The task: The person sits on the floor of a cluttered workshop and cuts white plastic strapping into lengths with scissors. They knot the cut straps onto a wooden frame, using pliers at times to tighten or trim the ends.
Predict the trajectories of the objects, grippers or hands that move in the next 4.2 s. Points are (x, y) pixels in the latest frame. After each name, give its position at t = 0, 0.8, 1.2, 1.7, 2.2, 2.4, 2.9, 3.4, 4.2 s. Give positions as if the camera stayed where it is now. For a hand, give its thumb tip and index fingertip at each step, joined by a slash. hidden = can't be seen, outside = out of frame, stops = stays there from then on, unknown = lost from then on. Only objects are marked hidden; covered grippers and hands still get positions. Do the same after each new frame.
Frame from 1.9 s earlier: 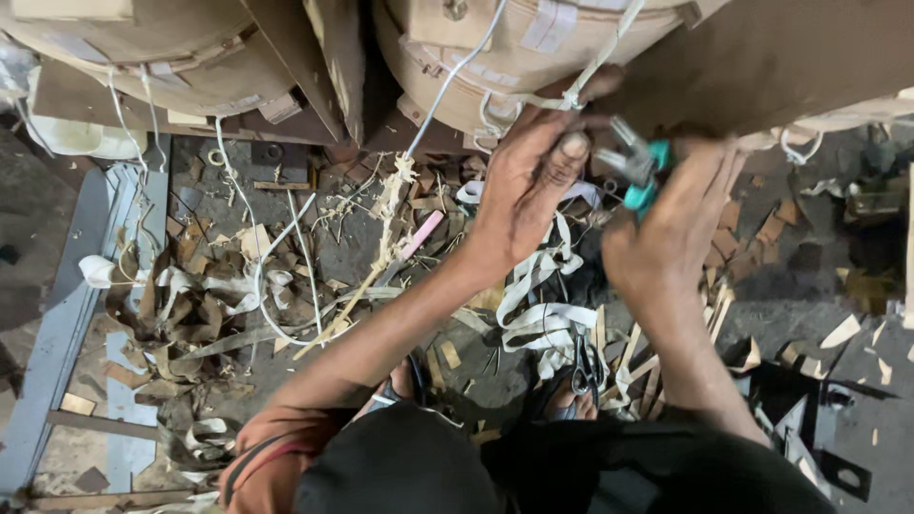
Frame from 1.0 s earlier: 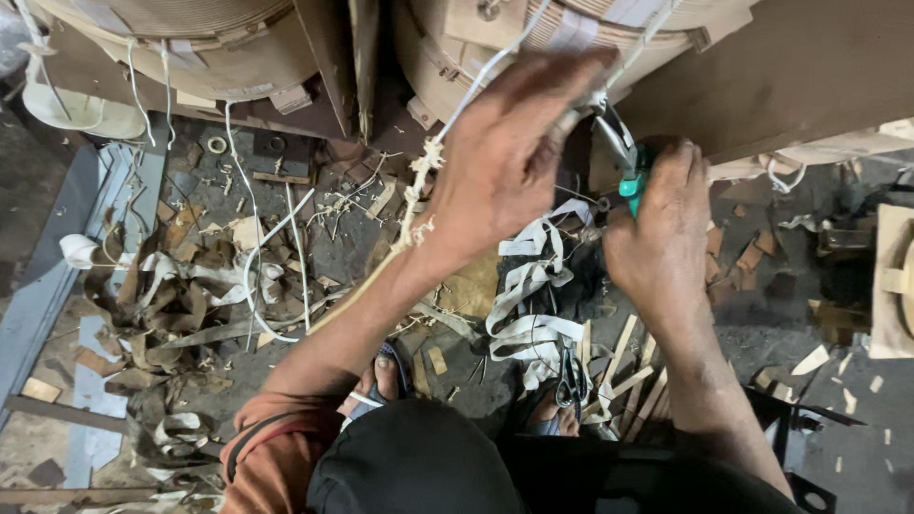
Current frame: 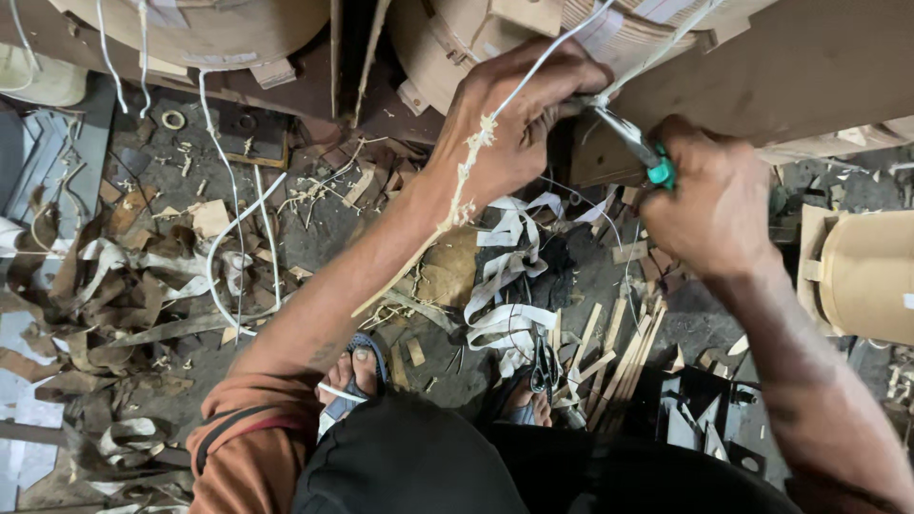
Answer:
green-handled pliers: (650, 157) (603, 182) (699, 143) (688, 115) (591, 146) (566, 150) (667, 134) (645, 140) (616, 126)
white-sleeved wire end: (597, 101) (596, 102) (608, 100) (612, 103) (614, 91) (602, 114) (617, 105) (610, 104) (634, 80)
left hand: (561, 115)/(598, 76) (579, 107)/(601, 76) (559, 114)/(600, 77) (547, 128)/(595, 78) (581, 107)/(604, 64) (546, 122)/(582, 62) (576, 115)/(614, 62) (572, 103)/(602, 74) (568, 104)/(595, 80)
right hand: (677, 186)/(660, 172) (583, 223)/(561, 186) (679, 179)/(697, 153) (735, 149)/(751, 133) (562, 197)/(559, 159) (521, 206)/(514, 141) (652, 173)/(645, 139) (635, 188)/(672, 197) (611, 179)/(577, 153)

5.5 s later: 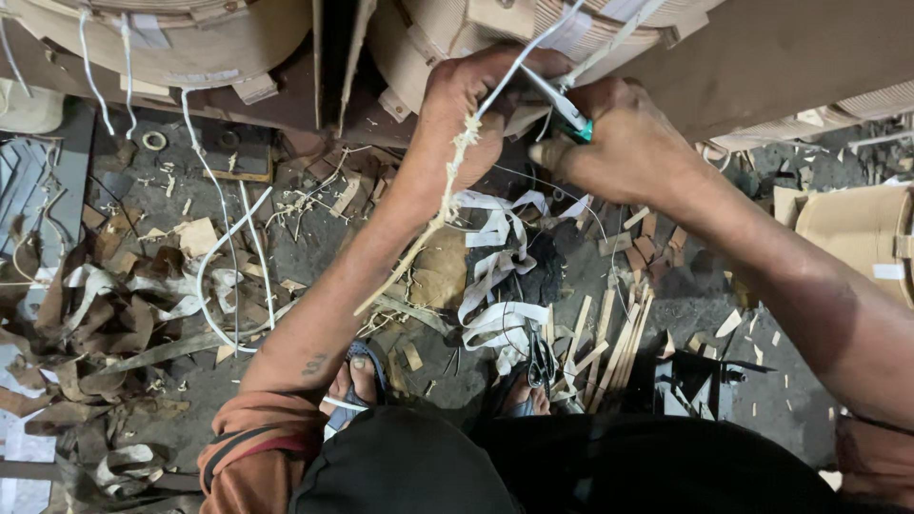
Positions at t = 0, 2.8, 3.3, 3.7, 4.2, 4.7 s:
green-handled pliers: (574, 120) (581, 355) (589, 351) (500, 346) (471, 280) (438, 262)
right hand: (554, 150)/(571, 132) (536, 341)/(524, 333) (529, 387)/(537, 366) (463, 370)/(460, 334) (451, 314)/(464, 278) (491, 359)/(490, 344)

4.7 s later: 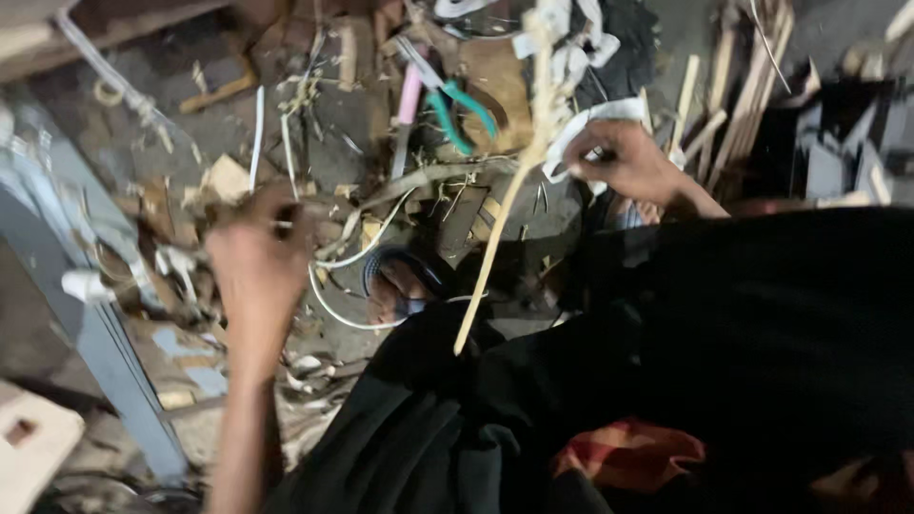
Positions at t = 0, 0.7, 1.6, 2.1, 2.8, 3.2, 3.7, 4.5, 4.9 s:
large black-handled scissors: hidden hidden hidden (572, 164) (596, 220) (569, 210) (600, 234) (525, 143) (544, 145)
long white plastic strapping: (307, 250) (314, 237) (176, 254) (342, 303) (410, 299) (403, 288) (338, 288) (390, 313) (403, 312)
white cloth tape: (603, 121) (603, 121) (603, 121) (522, 98) (599, 176) (562, 201) (528, 160) (503, 184) (503, 184)
left hand: (304, 234)/(311, 187) (289, 175)/(263, 165) (193, 276)/(182, 250) (455, 300)/(455, 281) (514, 224)/(494, 199) (536, 214)/(519, 183) (425, 121)/(422, 118) (517, 234)/(510, 241) (525, 256)/(518, 240)
right hand: (565, 176)/(559, 160) (619, 143)/(627, 124) (624, 168)/(625, 149) (592, 189)/(586, 169) (689, 245)/(634, 232) (634, 226)/(579, 205) (696, 264)/(620, 238) (523, 213)/(535, 175) (536, 208)/(545, 167)

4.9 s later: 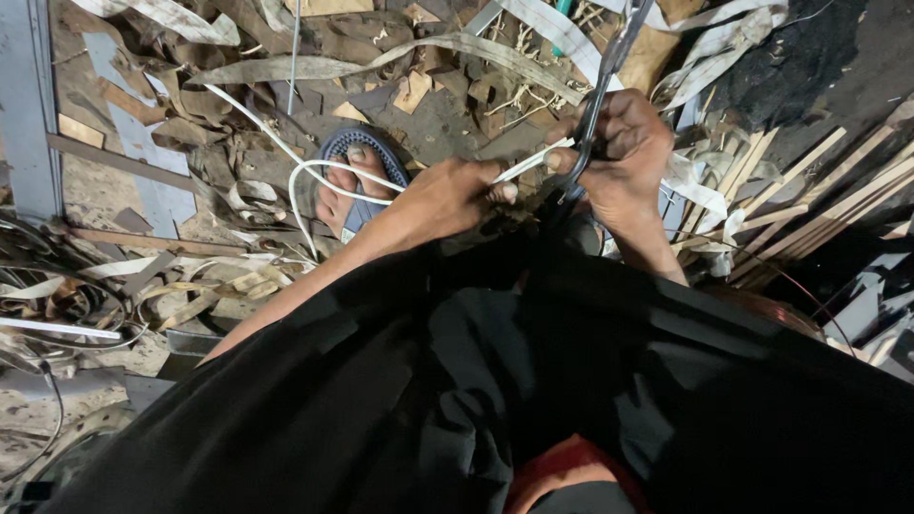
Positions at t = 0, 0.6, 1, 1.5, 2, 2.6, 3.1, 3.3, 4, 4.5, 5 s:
large black-handled scissors: (603, 83) (616, 53) (606, 70) (512, 154) (506, 145) (527, 62) (586, 28) (589, 23) (521, 148) (509, 154) (511, 156)
long white plastic strapping: (357, 178) (350, 170) (326, 160) (309, 157) (307, 157) (336, 162) (351, 160) (344, 160) (337, 178) (338, 172) (347, 181)
left hand: (508, 197)/(511, 179) (499, 169)/(503, 148) (470, 122)/(471, 129) (443, 103)/(436, 109) (445, 89)/(455, 109) (499, 139)/(498, 113) (482, 152)/(489, 136) (465, 138)/(474, 116) (451, 111)/(446, 111) (453, 118)/(439, 129) (456, 122)/(449, 136)
right hand: (549, 153)/(584, 117) (570, 141)/(588, 108) (593, 187)/(593, 145) (539, 237)/(544, 192) (520, 215)/(539, 192) (527, 135)/(544, 103) (561, 119)/(579, 89) (559, 115)/(583, 82) (537, 223)/(537, 191) (533, 214)/(539, 192) (538, 222)/(548, 203)

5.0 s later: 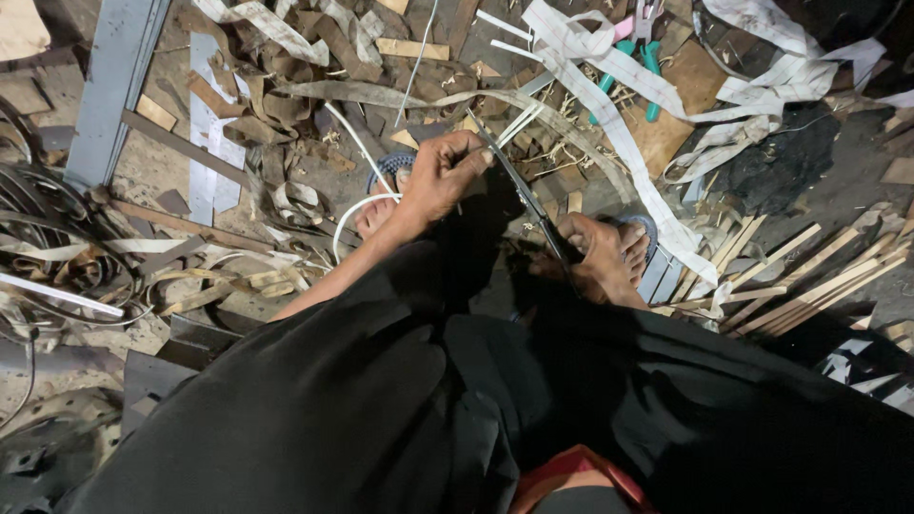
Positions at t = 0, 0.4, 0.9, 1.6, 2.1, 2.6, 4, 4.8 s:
large black-handled scissors: (528, 197) (530, 201) (533, 203) (541, 207) (536, 204) (554, 198) (559, 235) (653, 161)
long white plastic strapping: (383, 191) (384, 192) (389, 201) (393, 201) (382, 190) (388, 173) (388, 177) (368, 195)
left hand: (491, 156)/(482, 168) (491, 156)/(487, 164) (495, 172)/(490, 177) (498, 177)/(491, 183) (501, 160)/(508, 122) (528, 164)/(522, 177) (513, 185)/(515, 192) (501, 144)/(505, 128)
right hand: (545, 261)/(556, 244) (542, 256)/(549, 235) (544, 270)/(557, 248) (551, 273)/(559, 247) (560, 287)/(548, 255) (607, 288)/(557, 284) (638, 320)/(575, 280) (584, 252)/(604, 211)

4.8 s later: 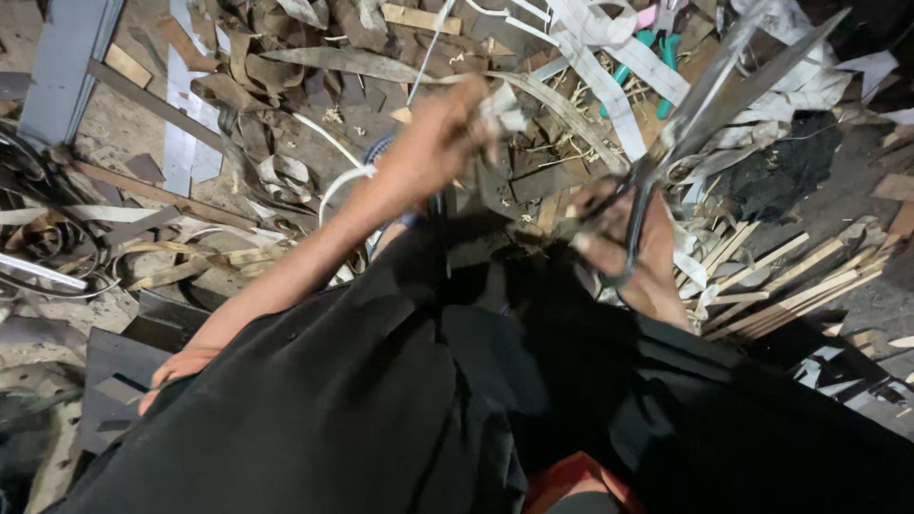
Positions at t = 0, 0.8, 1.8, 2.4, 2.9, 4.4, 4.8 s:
large black-handled scissors: (660, 157) (593, 152) (621, 165) (543, 194) (500, 238) (730, 127) (730, 127)
long white plastic strapping: (360, 171) (405, 210) (494, 127) (391, 212) hidden hidden outside
left hand: (504, 127)/(509, 110) (542, 213)/(532, 207) (490, 140)/(498, 142) (499, 147)/(493, 155) (460, 134)/(474, 130) outside outside
right hand: (582, 246)/(605, 205) (557, 205)/(588, 186) (590, 246)/(606, 198) (560, 236)/(553, 224) (538, 289)/(545, 262) outside outside

